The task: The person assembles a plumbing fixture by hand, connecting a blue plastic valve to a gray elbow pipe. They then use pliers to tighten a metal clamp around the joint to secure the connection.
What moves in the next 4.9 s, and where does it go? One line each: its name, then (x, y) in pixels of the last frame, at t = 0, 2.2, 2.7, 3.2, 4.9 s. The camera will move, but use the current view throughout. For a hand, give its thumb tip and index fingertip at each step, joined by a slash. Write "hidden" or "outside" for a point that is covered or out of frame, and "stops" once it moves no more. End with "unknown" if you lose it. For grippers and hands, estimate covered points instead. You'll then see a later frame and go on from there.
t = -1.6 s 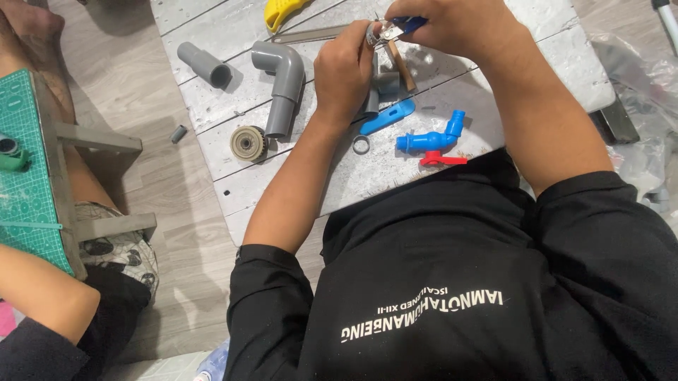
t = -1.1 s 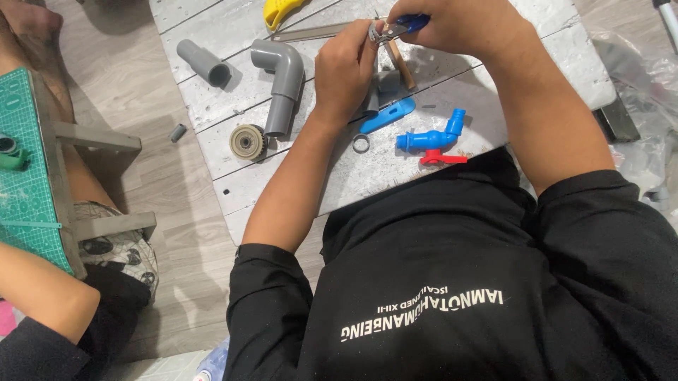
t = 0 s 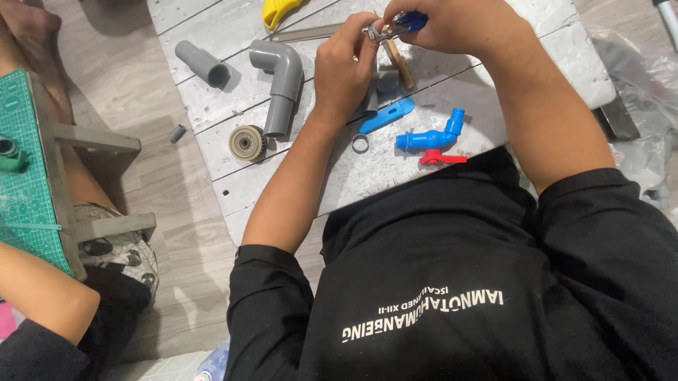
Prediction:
left hand: (378, 35)/(379, 20) (374, 33)/(377, 46) (377, 32)/(374, 42) (371, 20)/(375, 29) (372, 24)/(370, 22)

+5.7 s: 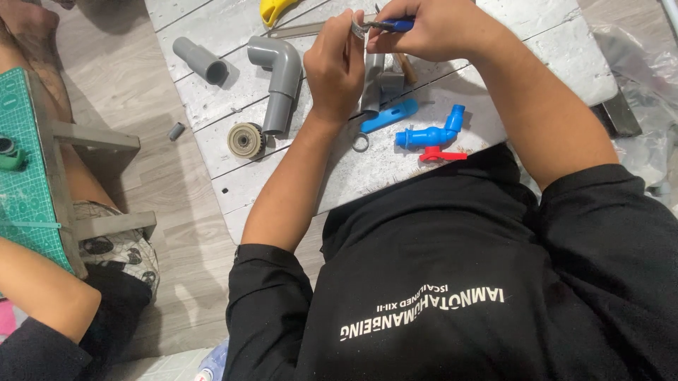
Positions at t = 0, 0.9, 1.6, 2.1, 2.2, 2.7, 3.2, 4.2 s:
blue-handled cutting pliers: (389, 25) (391, 36) (388, 22) (390, 20) (391, 20) (390, 20) (390, 26) (391, 60)
left hand: (361, 26)/(362, 11) (367, 29)/(362, 24) (367, 27)/(364, 18) (368, 24)/(364, 20) (366, 24)/(363, 20) (365, 24)/(364, 26) (364, 24)/(362, 24) (368, 31)/(370, 27)
right hand: (372, 49)/(374, 34) (375, 71)/(374, 52) (380, 35)/(378, 13) (384, 25)/(396, 7) (385, 26)/(399, 9) (379, 32)/(391, 15) (375, 47)/(380, 31) (399, 74)/(396, 91)

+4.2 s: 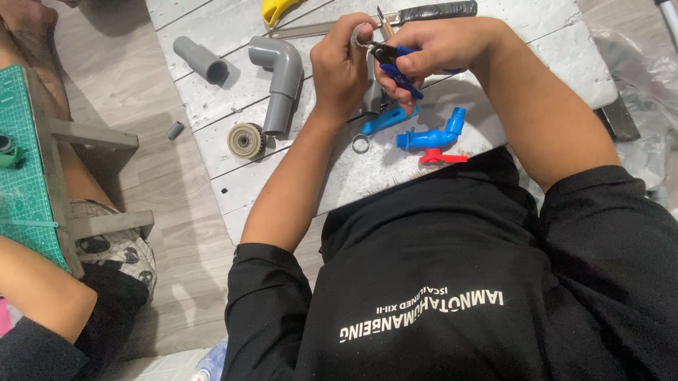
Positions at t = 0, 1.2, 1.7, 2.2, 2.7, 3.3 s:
blue-handled cutting pliers: (394, 59) (401, 61) (402, 55) (404, 50) (403, 53) (397, 65)
left hand: (372, 30)/(374, 27) (381, 36)/(382, 31) (378, 34)/(379, 35) (378, 35)/(377, 39) (378, 33)/(380, 38) (377, 38)/(384, 43)
right hand: (402, 73)/(398, 91) (398, 88)/(422, 91) (398, 94)/(419, 89) (394, 91)/(419, 84) (398, 94)/(416, 88) (400, 98)/(406, 97)

